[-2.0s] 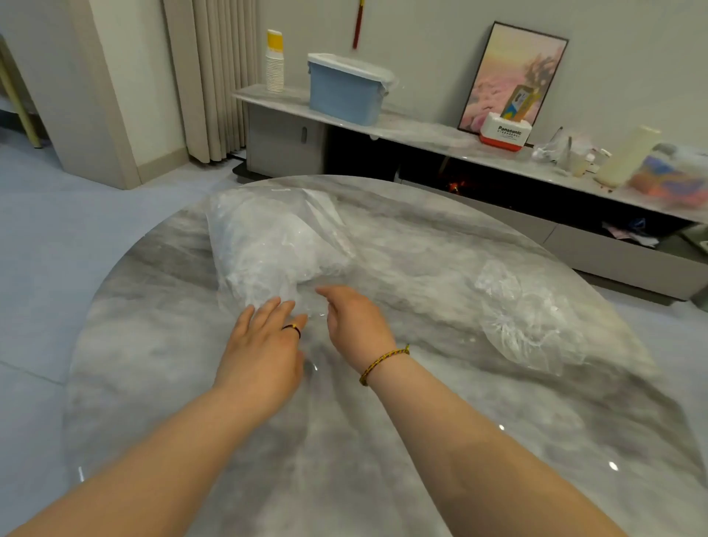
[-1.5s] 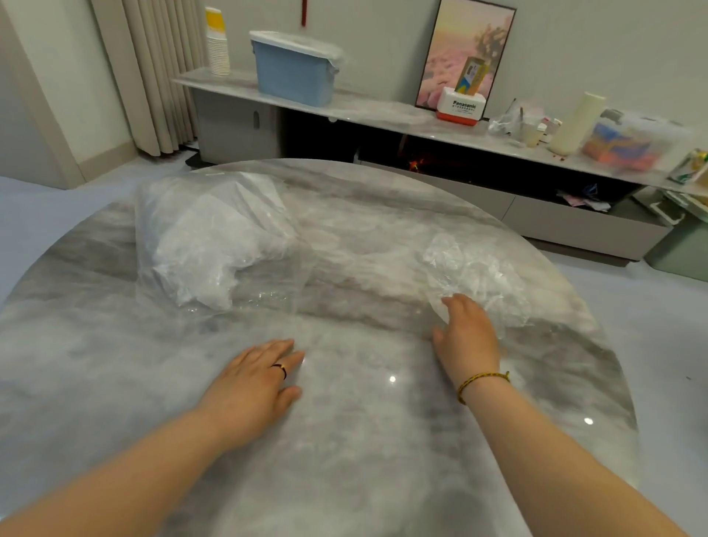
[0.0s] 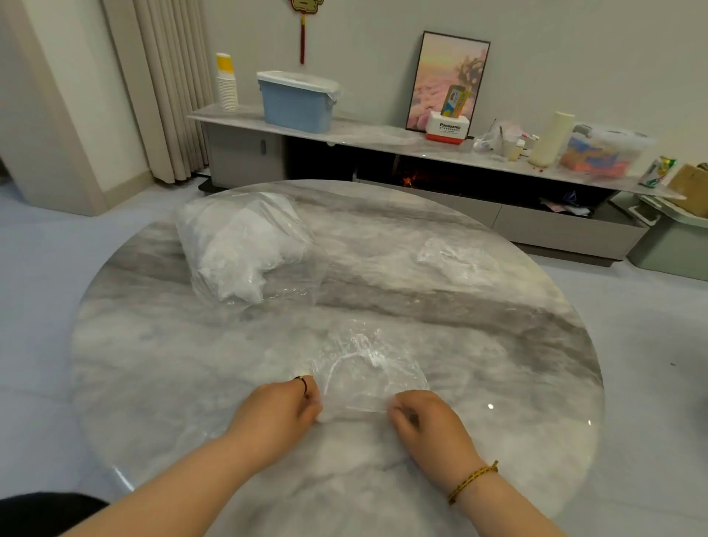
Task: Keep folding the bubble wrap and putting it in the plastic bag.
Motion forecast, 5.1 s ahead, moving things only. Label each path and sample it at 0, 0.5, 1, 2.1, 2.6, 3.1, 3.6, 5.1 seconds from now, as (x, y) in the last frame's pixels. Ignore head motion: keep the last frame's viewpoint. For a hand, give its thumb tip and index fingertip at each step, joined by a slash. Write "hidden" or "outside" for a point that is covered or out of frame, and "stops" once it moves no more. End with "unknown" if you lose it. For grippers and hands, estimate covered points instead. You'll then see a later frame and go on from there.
clear crinkled plastic wrap: (363, 371) (356, 372) (363, 367) (377, 386) (360, 382) (379, 398) (357, 429) (359, 377)
left hand: (323, 389)/(323, 403) (317, 385)/(310, 354) (354, 408)/(339, 373) (362, 380)/(347, 399) (359, 410)/(358, 348) (368, 384)/(357, 348) (356, 406)/(341, 404) (345, 366)/(327, 389)
right hand: (389, 396)/(392, 412) (393, 382)/(398, 373) (359, 413)/(358, 405) (392, 364)/(396, 350) (363, 394)/(358, 348) (405, 380)/(414, 370) (380, 353)/(385, 336) (359, 381)/(370, 393)

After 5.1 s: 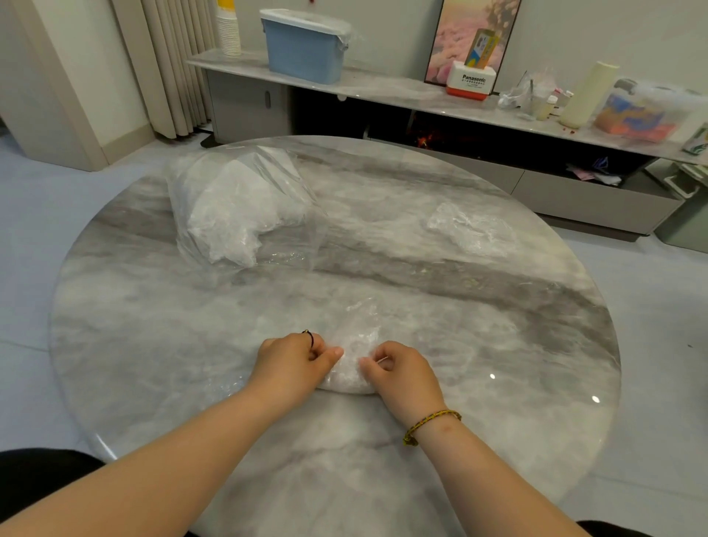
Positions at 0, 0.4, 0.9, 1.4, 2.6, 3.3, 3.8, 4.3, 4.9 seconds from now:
clear plastic bag of wraps: (239, 206) (239, 206) (239, 206) (239, 206) (239, 206) (215, 193) (223, 195) (221, 190) (218, 192)
clear crinkled plastic wrap: (351, 354) (359, 357) (350, 363) (348, 363) (350, 350) (265, 218) (221, 252) (226, 232) (221, 216)
left hand: (341, 338)/(320, 362) (356, 366)/(344, 342) (348, 378)/(335, 348) (348, 376)/(342, 314) (346, 329)/(317, 349) (207, 251)/(195, 261) (202, 276)/(186, 265) stops
right hand: (356, 354)/(366, 368) (357, 365)/(371, 370) (370, 371)/(353, 328) (356, 387)/(358, 378) (349, 355)/(361, 357) (282, 213)/(277, 220) (238, 245)/(202, 231) (241, 207)/(229, 194) (209, 224)/(216, 220)

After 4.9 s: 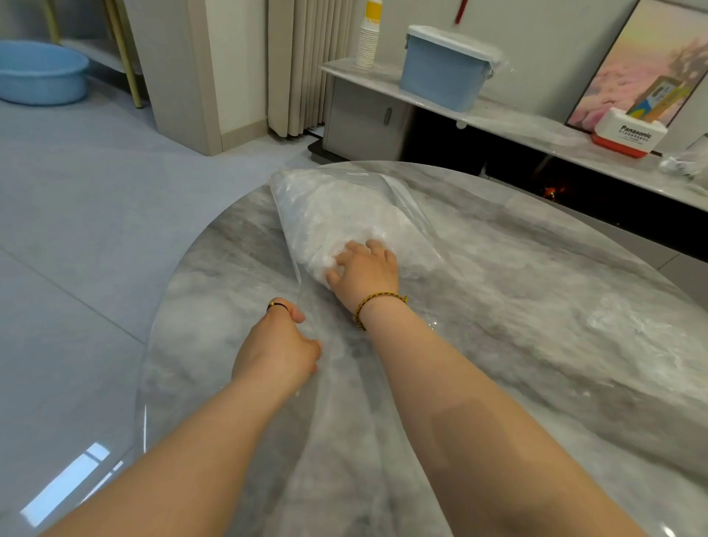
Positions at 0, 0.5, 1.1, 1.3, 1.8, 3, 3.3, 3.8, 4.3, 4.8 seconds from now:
clear crinkled plastic wrap: (644, 340) (644, 340) (644, 340) (644, 340) (642, 335) (498, 441) (492, 444) (482, 439) (486, 430) (494, 437)
left hand: (314, 341)/(303, 319) (310, 316)/(288, 302) (356, 313)/(366, 281) (404, 373)/(404, 367) (454, 409)/(410, 418) (460, 462)/(429, 404) (468, 462)/(455, 421) (431, 428)/(417, 396) outside/(472, 517) (478, 476)/(450, 450)
right hand: (331, 265)/(336, 258) (346, 259)/(347, 254) (387, 290)/(360, 280) (461, 318)/(435, 302) (658, 386)/(652, 334) (592, 530)/(619, 487) (576, 511)/(581, 467) (623, 513)/(627, 466) outside outside

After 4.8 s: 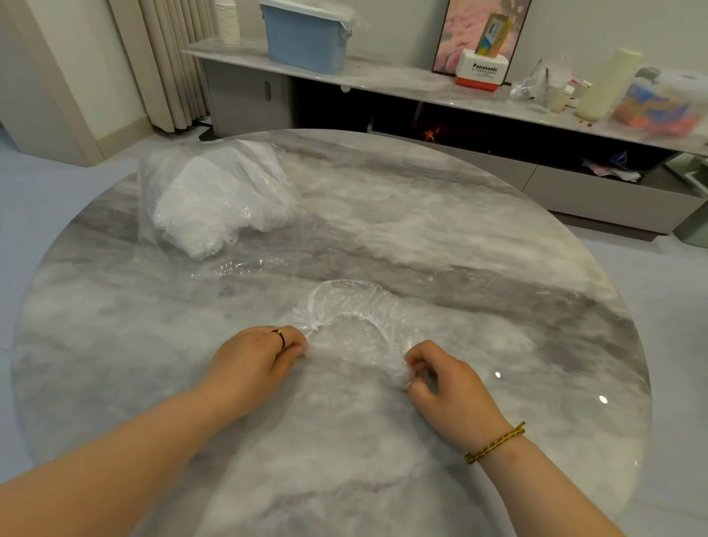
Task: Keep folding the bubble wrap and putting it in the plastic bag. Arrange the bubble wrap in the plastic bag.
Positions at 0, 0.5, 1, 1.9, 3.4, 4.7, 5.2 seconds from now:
clear crinkled plastic wrap: (354, 327) (351, 339) (349, 351) (350, 331) (362, 361) (371, 377) (338, 409)
left hand: (307, 341)/(308, 340) (303, 314)/(304, 316) (298, 334)/(290, 307) (336, 345)/(333, 345) (325, 333)/(320, 314) (352, 340)/(332, 310) (325, 374)/(307, 368)
right hand: (407, 375)/(405, 371) (407, 351)/(409, 368) (420, 359)/(413, 335) (384, 389)/(366, 378) (423, 359)/(423, 327) (418, 369)/(429, 330) (414, 364)/(429, 398)

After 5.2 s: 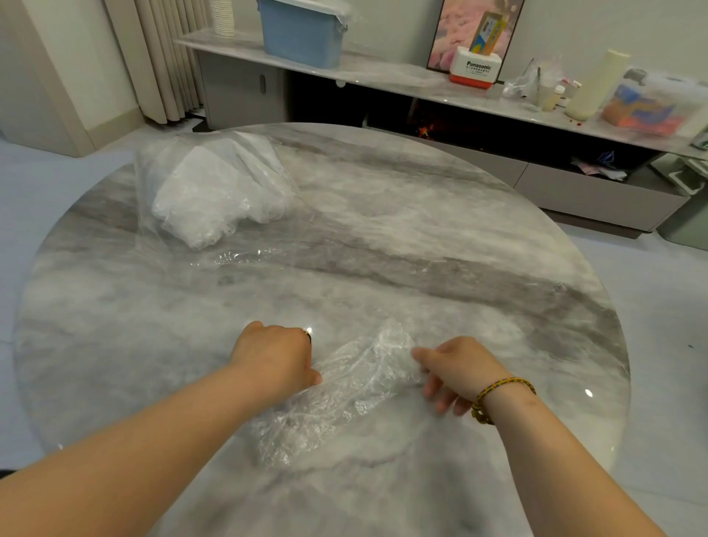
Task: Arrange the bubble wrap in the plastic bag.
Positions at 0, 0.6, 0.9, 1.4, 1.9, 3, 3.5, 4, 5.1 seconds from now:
clear crinkled plastic wrap: (337, 390) (345, 401) (336, 386) (357, 313) (348, 364) (352, 377) (351, 374) (361, 376) (299, 247)
left hand: (323, 359)/(306, 354) (338, 382)/(316, 380) (339, 338)/(329, 311) (343, 332)/(340, 317) (335, 399)/(316, 398) (373, 390)/(359, 315) (369, 394)/(355, 317) (354, 362)/(332, 290) (222, 260)/(219, 229)
right hand: (409, 349)/(422, 381) (361, 368)/(388, 373) (358, 359)/(365, 357) (370, 341)/(367, 324) (366, 373)/(374, 387) (369, 349)/(360, 318) (362, 349)/(354, 312) (379, 362)/(378, 328) (307, 259)/(300, 251)

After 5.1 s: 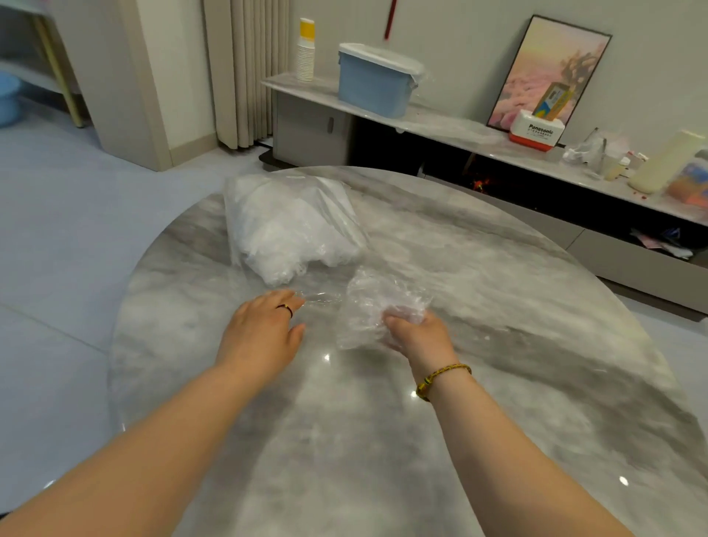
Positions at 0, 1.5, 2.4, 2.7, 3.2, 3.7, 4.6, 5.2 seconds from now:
clear plastic bag of wraps: (293, 233) (288, 245) (278, 244) (308, 264) (319, 272) (346, 321) (386, 353) (383, 354)
clear crinkled plastic wrap: (378, 306) (301, 258) hidden hidden hidden hidden hidden hidden
left hand: (305, 308)/(304, 276) (241, 372)/(255, 363) (250, 309)/(247, 326) (263, 310)/(256, 332) (279, 320)/(275, 322) (351, 427)/(342, 387) (339, 474)/(343, 474) (293, 446)/(287, 453)
right hand: (383, 317)/(380, 311) (288, 266)/(287, 250) (287, 239)/(281, 240) (294, 303)/(288, 305) (304, 328)/(313, 347) (422, 465)/(423, 469) (455, 470)/(469, 490) (477, 435)/(487, 449)

